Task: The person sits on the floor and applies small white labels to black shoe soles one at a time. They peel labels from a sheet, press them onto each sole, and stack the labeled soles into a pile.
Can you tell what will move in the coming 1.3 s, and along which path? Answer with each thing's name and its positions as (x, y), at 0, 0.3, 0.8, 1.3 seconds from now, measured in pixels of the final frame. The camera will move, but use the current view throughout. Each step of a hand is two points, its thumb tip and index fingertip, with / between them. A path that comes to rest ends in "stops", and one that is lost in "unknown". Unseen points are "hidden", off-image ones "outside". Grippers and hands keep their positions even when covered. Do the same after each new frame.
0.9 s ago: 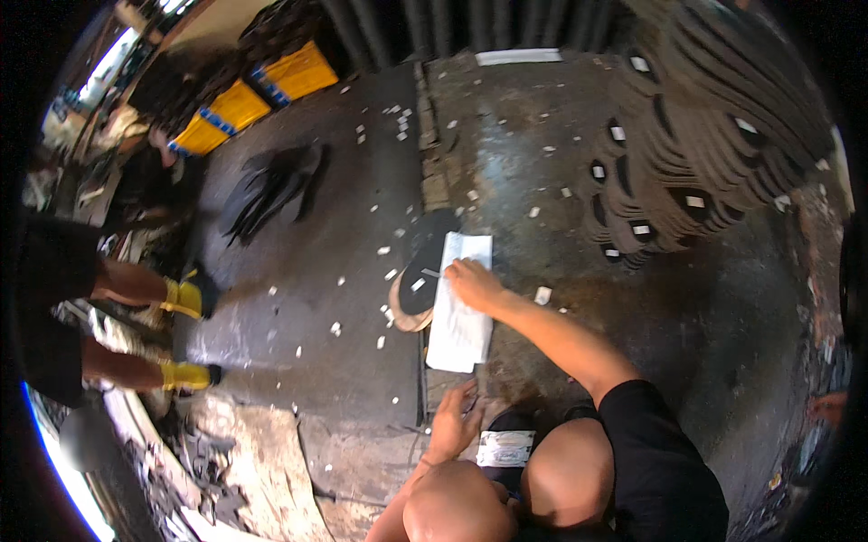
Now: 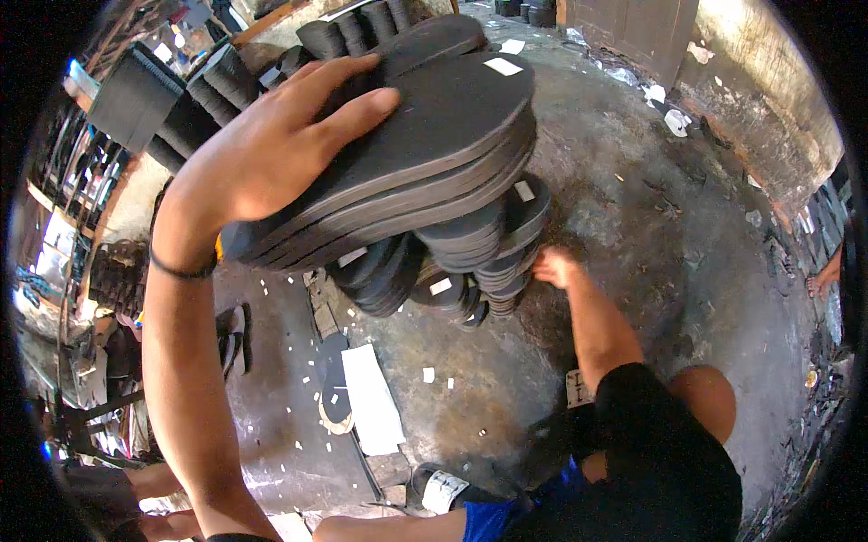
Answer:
tall stack of black shoe soles: (427, 196) (396, 216) (337, 272) (335, 271)
left hand: (383, 99)/(359, 63) (336, 116)/(331, 82) (160, 300)/(165, 257) (186, 239)/(201, 203)
right hand: (542, 242)/(536, 249) (516, 249)/(502, 259) (497, 256)/(480, 266) (495, 278)/(473, 282)

